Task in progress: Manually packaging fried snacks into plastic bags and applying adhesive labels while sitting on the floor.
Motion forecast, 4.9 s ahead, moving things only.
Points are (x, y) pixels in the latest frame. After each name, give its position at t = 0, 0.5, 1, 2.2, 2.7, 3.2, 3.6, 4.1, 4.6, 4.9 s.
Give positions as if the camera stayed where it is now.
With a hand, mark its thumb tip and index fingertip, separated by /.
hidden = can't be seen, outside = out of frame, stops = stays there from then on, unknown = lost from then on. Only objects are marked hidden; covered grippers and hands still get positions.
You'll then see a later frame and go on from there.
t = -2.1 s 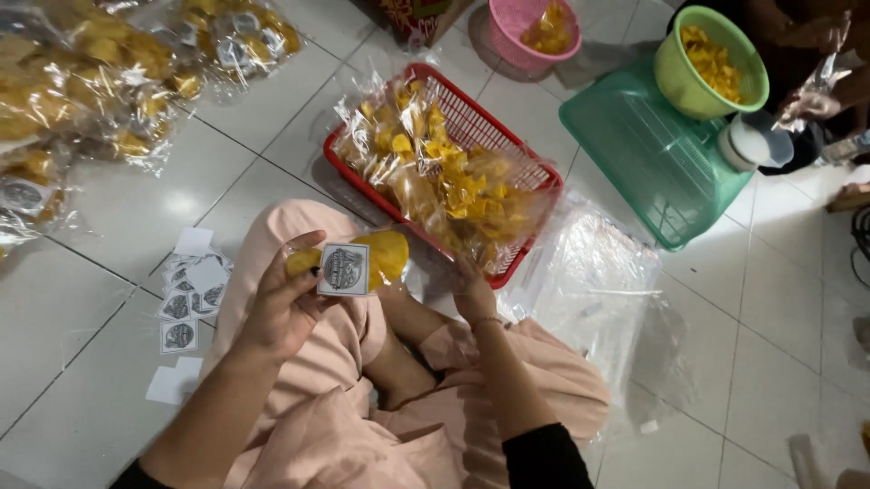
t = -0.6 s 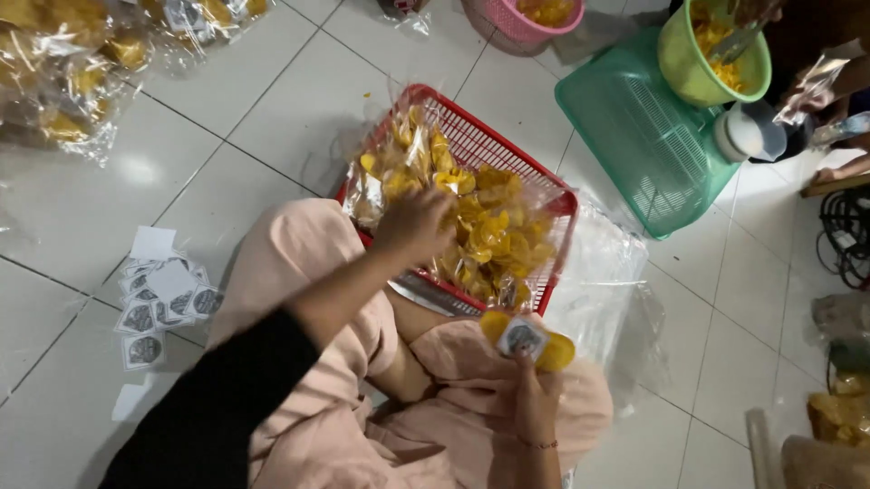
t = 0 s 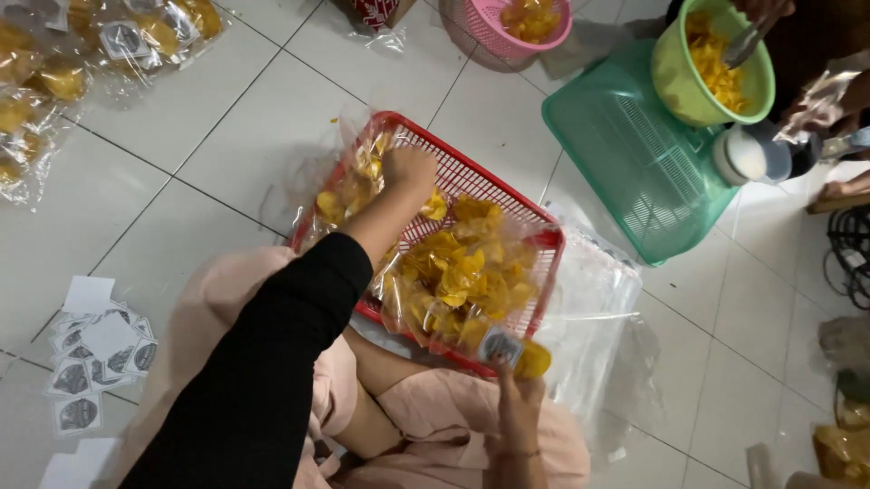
clear bag of yellow chips: (506, 350) (456, 199) (439, 184) (430, 167) stops
clear bag of yellow chips: hidden hidden hidden hidden (467, 274) (467, 274) (467, 274) (489, 289) (498, 327) (445, 392)
left hand: (423, 176)/(405, 181) (436, 140)/(435, 136) (409, 175)/(410, 171) (338, 169)/(331, 187) (341, 166)/(335, 188) (343, 166)/(337, 191) (348, 161)/(340, 185) (352, 157)/(346, 168) (240, 115)/(238, 109) (399, 449)/(389, 357)
right hand: (499, 361)/(501, 348) (441, 211)/(468, 194) (462, 191)/(462, 204) (434, 196)/(456, 176) (474, 205)/(480, 195) (491, 247)/(494, 237) (475, 280)/(490, 260) (499, 307)/(515, 289) (535, 340)/(547, 322) (475, 392)/(491, 370)

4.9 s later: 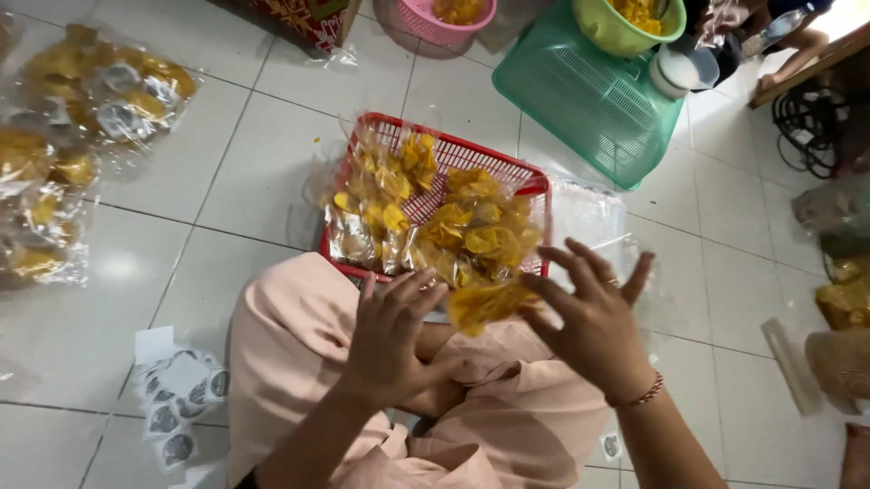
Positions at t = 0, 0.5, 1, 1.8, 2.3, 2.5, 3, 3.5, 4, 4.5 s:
clear bag of yellow chips: (492, 302) (454, 386) (468, 408) (449, 478) (421, 481) (431, 474) (433, 472) (438, 462) (443, 462) (443, 484)
left hand: (470, 361)/(441, 287) (433, 405)/(436, 353) (430, 435)/(445, 373) outside/(447, 434) (357, 477)/(375, 413) (186, 386)/(179, 370) (183, 416)/(159, 399) (177, 400)/(158, 409) (151, 400)/(153, 393) (366, 413)/(364, 378)
right hand: (514, 297)/(522, 276) (584, 379)/(645, 326) (598, 415)/(598, 419) outside/(462, 409) (433, 475)/(435, 424) (447, 463)/(451, 421) (446, 459)/(452, 413) (445, 451)/(450, 412) (445, 459)/(443, 420) (456, 466)/(431, 447)

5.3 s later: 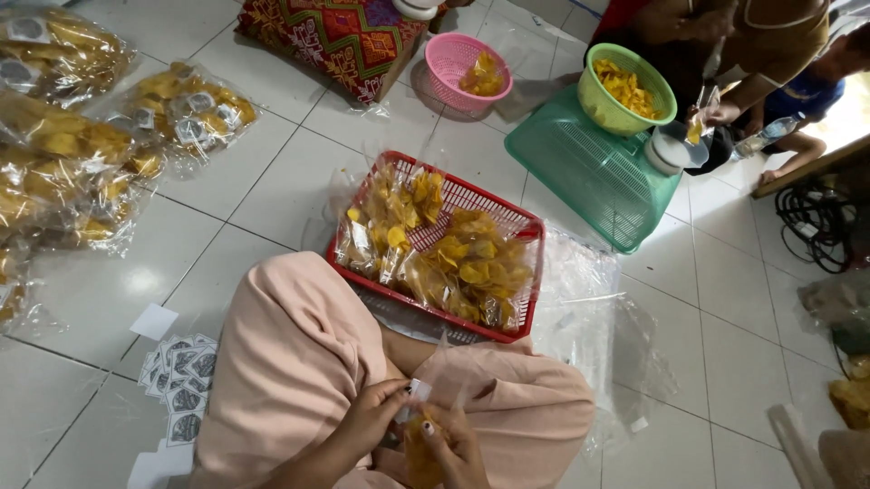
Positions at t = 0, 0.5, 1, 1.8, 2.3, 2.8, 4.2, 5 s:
clear bag of yellow chips: (426, 443) (423, 443) (414, 435) (403, 403) (380, 384) (381, 392) (366, 365) (370, 367)
square white printed label: (415, 391) (416, 387) (406, 388) (441, 360) (510, 359) (461, 385) (431, 391) (427, 384)
left hand: (403, 397)/(414, 385) (418, 402)/(422, 382) (397, 395)/(402, 394) (400, 440)/(405, 368) (370, 402)/(369, 352) (372, 407)/(380, 357) (365, 380)/(358, 336) (374, 385)/(358, 338)
right hand: (429, 431)/(418, 409) (432, 417)/(422, 398) (424, 415)/(412, 395) (447, 396)/(448, 359) (528, 379)/(521, 365) (476, 393)/(490, 379) (469, 408)/(465, 380) (448, 397)/(444, 372)

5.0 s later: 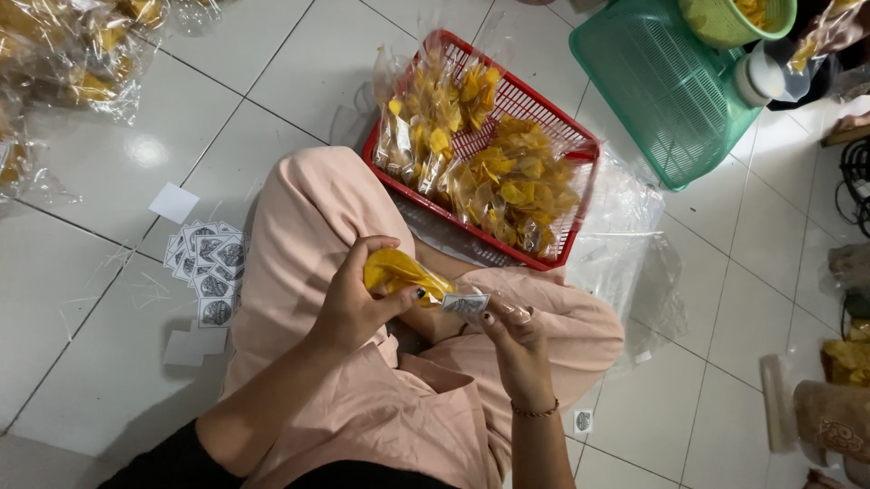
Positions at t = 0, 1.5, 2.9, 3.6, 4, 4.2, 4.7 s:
clear bag of yellow chips: (408, 278) (424, 286) (407, 287) (442, 354) (455, 284) (469, 238) (479, 158)
square white printed label: (465, 303) (461, 308) (428, 293) (435, 361) (454, 290) (472, 250) (488, 183)
left hand: (414, 300)/(398, 245) (417, 316)/(423, 277) (392, 289)/(389, 265) (419, 326)/(453, 304) (432, 270)/(451, 250) (438, 241)/(450, 209) (450, 181)/(453, 161)
right hand: (486, 320)/(484, 294) (486, 326)/(490, 307) (703, 213)/(731, 188) (694, 202)/(749, 162) (636, 222)/(718, 154) (557, 249)/(634, 182) (491, 196)/(502, 169)

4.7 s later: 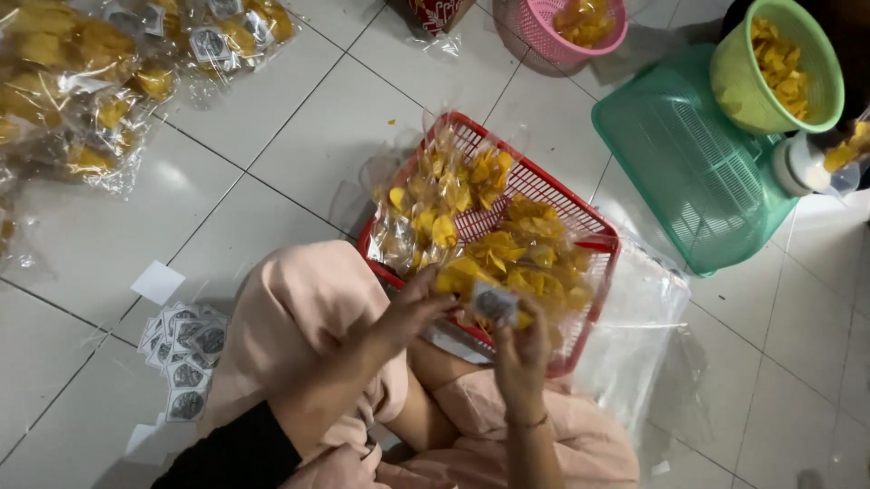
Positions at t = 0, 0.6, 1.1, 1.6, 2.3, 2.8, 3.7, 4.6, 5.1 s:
clear bag of yellow chips: (483, 295) (474, 196) (458, 207) (455, 214) stops
clear bag of yellow chips: hidden hidden hidden hidden (544, 279) (536, 275) (525, 322) (431, 401) (431, 425)
left hand: (451, 297)/(457, 267) (396, 179)/(399, 190) (398, 176)/(403, 198) (398, 173)/(401, 197) (400, 168)/(400, 197) (396, 170)/(397, 197) (471, 370)/(480, 295) (399, 421)/(410, 365) (387, 451)/(409, 382)
right hand: (497, 319)/(511, 292) (476, 217)/(495, 196) (473, 222)/(474, 203) (497, 212)/(500, 204) (563, 239)/(560, 237) (540, 260)/(547, 256) (592, 360)/(588, 360) (578, 488)/(625, 453) outside

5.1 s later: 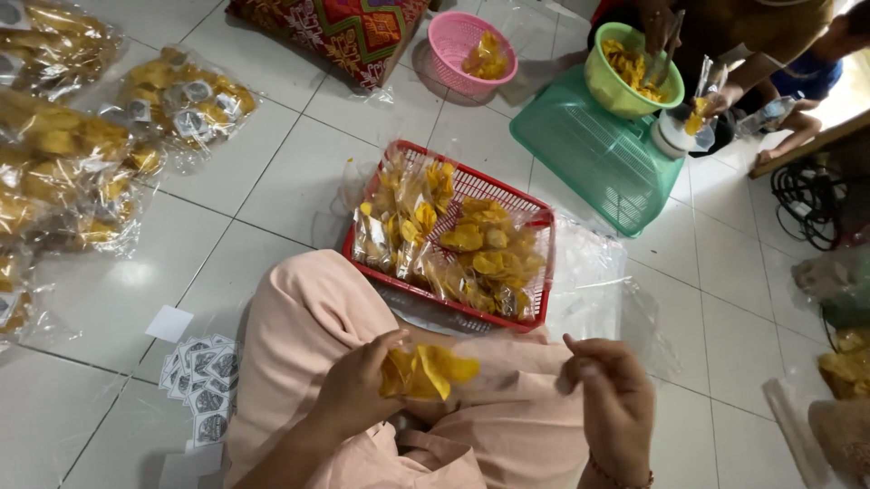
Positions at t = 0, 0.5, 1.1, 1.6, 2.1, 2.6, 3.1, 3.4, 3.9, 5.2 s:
clear bag of yellow chips: (431, 372) (431, 412) (455, 393) (453, 388) (450, 400) (413, 415) (430, 374) (419, 368) (409, 377) (384, 361)
square white printed label: hidden hidden hidden hidden (189, 337) (402, 385) (446, 342) (456, 375) (532, 349) (440, 376)
left hand: (399, 402)/(403, 335) (415, 465)/(425, 411) (216, 342)/(212, 333) (225, 390)/(198, 375) (190, 358)/(183, 354) (375, 396)/(387, 387) (432, 446)/(409, 358) (422, 407)/(400, 340) (390, 402)/(388, 345) (375, 387)/(338, 315)
right hand: (580, 369)/(580, 348) (443, 441)/(440, 390) (451, 421)/(461, 375) (448, 424)/(456, 375) (447, 431)/(453, 388) (414, 442)/(413, 400) (432, 395)/(445, 355) (477, 382)/(465, 362) (549, 363)/(561, 351) (458, 389)/(455, 366)

